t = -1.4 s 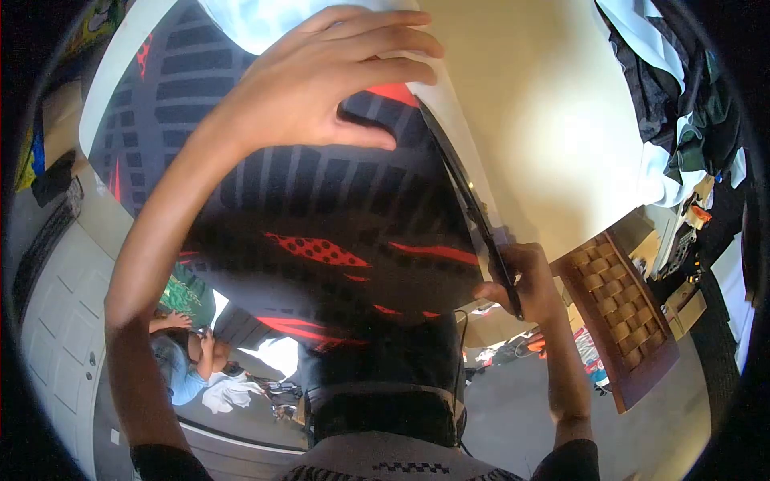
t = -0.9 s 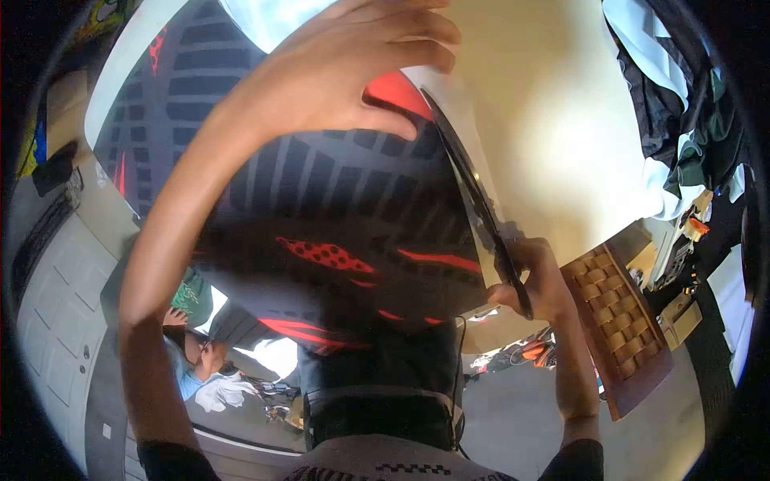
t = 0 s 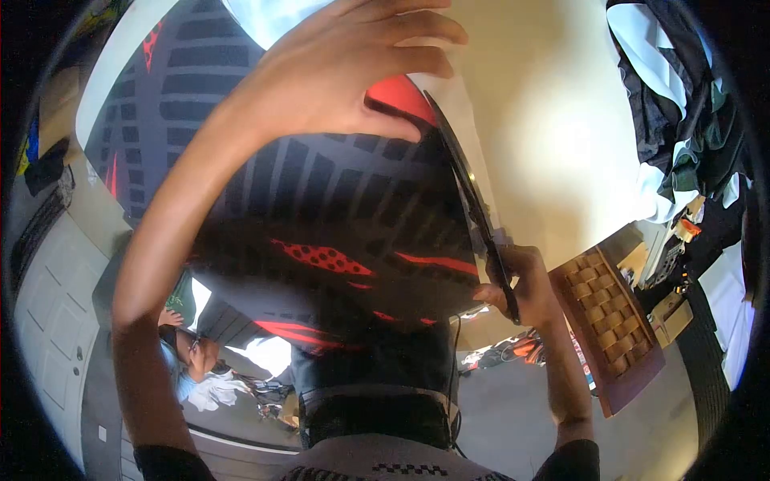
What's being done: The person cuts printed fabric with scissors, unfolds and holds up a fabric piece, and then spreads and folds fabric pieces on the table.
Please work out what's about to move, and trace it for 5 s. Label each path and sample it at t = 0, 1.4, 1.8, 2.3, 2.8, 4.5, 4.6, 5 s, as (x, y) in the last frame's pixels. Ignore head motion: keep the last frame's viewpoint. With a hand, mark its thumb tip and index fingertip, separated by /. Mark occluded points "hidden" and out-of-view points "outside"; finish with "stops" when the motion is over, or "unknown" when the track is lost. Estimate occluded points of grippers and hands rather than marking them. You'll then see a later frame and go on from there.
large black scissors: (478, 213) (484, 206) (484, 190) (479, 186) (480, 186) (487, 179) (489, 179) (494, 178)
dark grey and red printed fabric: (319, 198) (326, 202) (318, 200) (314, 197) (311, 196) hidden (299, 191) (298, 189)
left hand: (421, 127)/(442, 70) (420, 117)/(440, 58) (393, 105)/(406, 43) (367, 104)/(374, 46) (390, 105)/(418, 41) unknown
right hand: (465, 300)/(497, 287) (477, 294)/(513, 278) (483, 295)/(517, 269) (477, 293)/(512, 265) (482, 291)/(515, 264) (492, 275)/(532, 253) stops

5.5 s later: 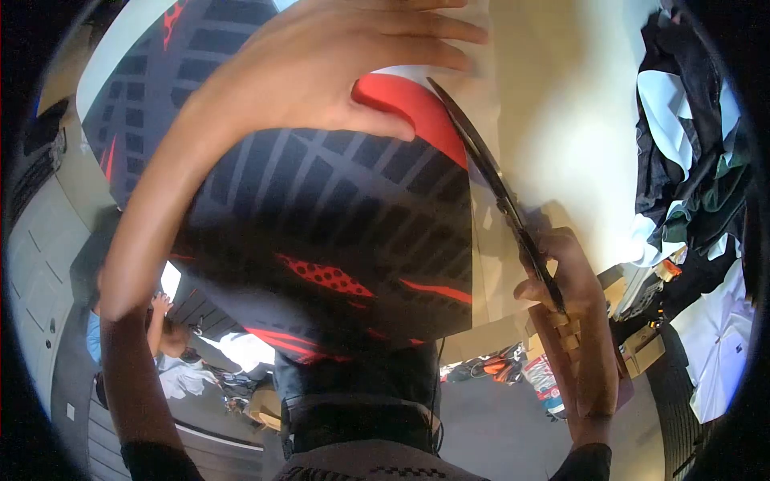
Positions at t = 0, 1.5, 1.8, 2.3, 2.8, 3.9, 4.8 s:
large black scissors: (508, 202) (516, 186) (521, 183) (524, 180) (526, 178) (539, 166) (528, 161)
dark grey and red printed fabric: (327, 202) (339, 195) (332, 194) (324, 186) (322, 186) (309, 186) (273, 191)
left hand: (421, 135)/(468, 62) (427, 135)/(473, 65) (427, 135)/(473, 67) (425, 126)/(476, 60) (418, 126)/(474, 62) (403, 116)/(464, 60) (384, 129)/(384, 43)
right hand: (503, 305)/(532, 274) (520, 284)/(555, 254) (524, 280)/(558, 252) (533, 273)/(567, 247) (540, 268)/(575, 241) (558, 257)/(602, 229) (556, 267)/(576, 235)

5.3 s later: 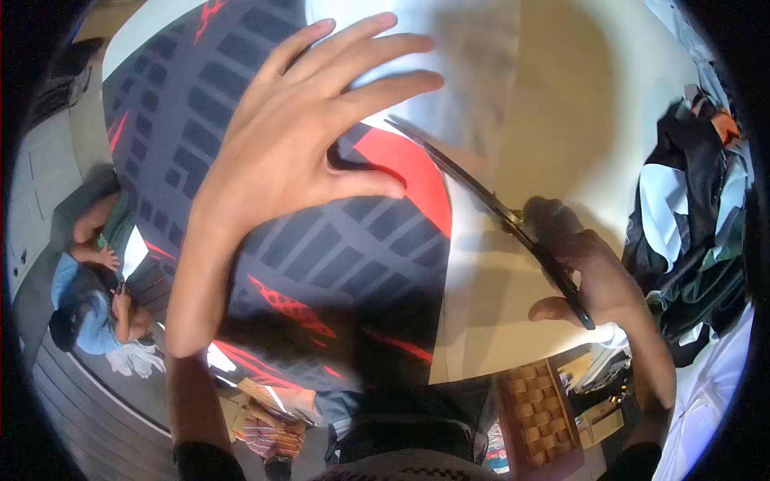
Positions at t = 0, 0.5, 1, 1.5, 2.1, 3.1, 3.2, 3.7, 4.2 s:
large black scissors: (509, 220) (511, 221) (514, 221) (514, 223) (524, 213) (535, 206) (535, 205) (540, 201) (548, 194)
dark grey and red printed fabric: (297, 219) (287, 227) (282, 229) (284, 230) hidden hidden hidden hidden hidden
right hand: (525, 318)/(542, 255) (523, 325)/(541, 264) (535, 326)/(558, 288) (528, 322)/(563, 294) (540, 308)/(581, 280) (557, 303)/(599, 265) (557, 302)/(601, 263) (565, 299)/(608, 258) (575, 297)/(615, 250)

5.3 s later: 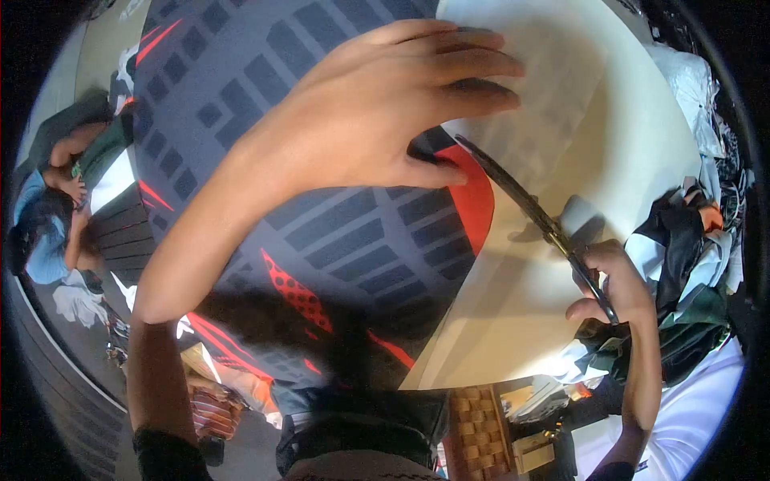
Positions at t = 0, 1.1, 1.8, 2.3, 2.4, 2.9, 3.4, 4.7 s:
large black scissors: (550, 228) (540, 229) (539, 231) (540, 232) (539, 233) (529, 237) (528, 236) (521, 236)
dark grey and red printed fabric: (320, 204) (330, 201) (336, 203) (341, 204) (340, 203) (325, 203) (309, 197) (317, 198)
left hand: (444, 157)/(505, 99) (472, 162)/(523, 98) unknown
right hand: (558, 321)/(596, 293) (548, 318)/(583, 291) (543, 316)/(580, 294) (542, 316)/(579, 297) (540, 316)/(576, 297) (530, 320)/(566, 300) (525, 326)/(562, 302) (510, 328)/(551, 309)

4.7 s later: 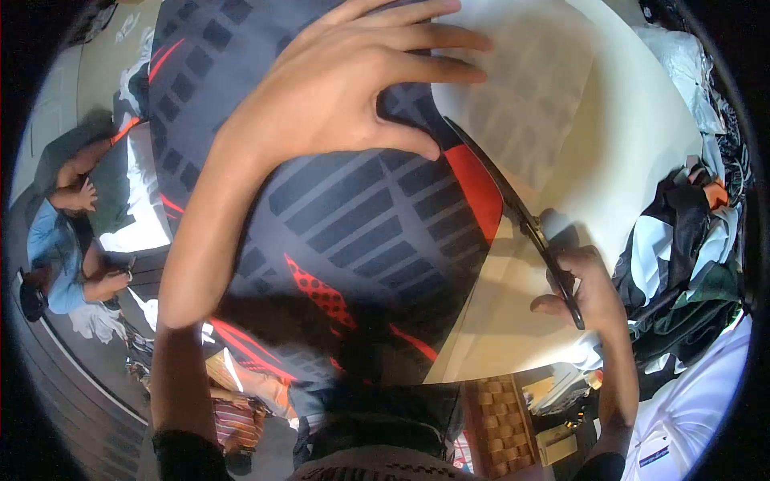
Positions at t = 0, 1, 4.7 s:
large black scissors: (529, 224) (521, 232) (483, 242)
right hand: (526, 313)/(563, 293) (517, 322)/(557, 304) (467, 339)/(505, 326)

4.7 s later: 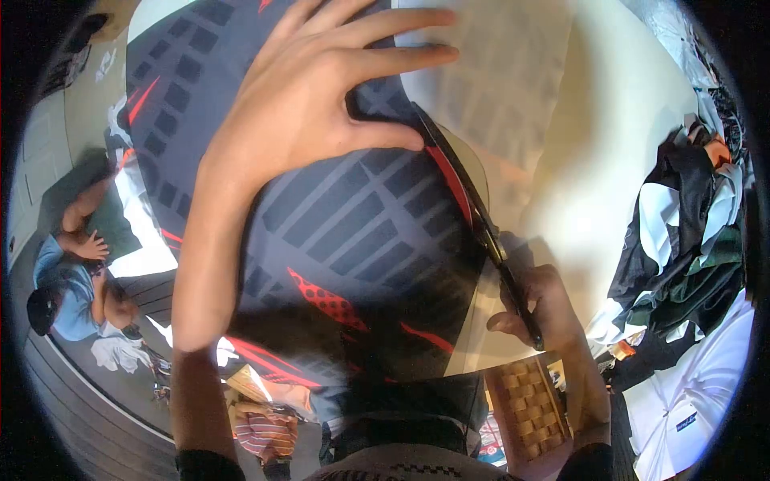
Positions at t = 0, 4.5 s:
large black scissors: (485, 231) (449, 235)
right hand: (478, 331)/(515, 313) (426, 331)/(469, 326)

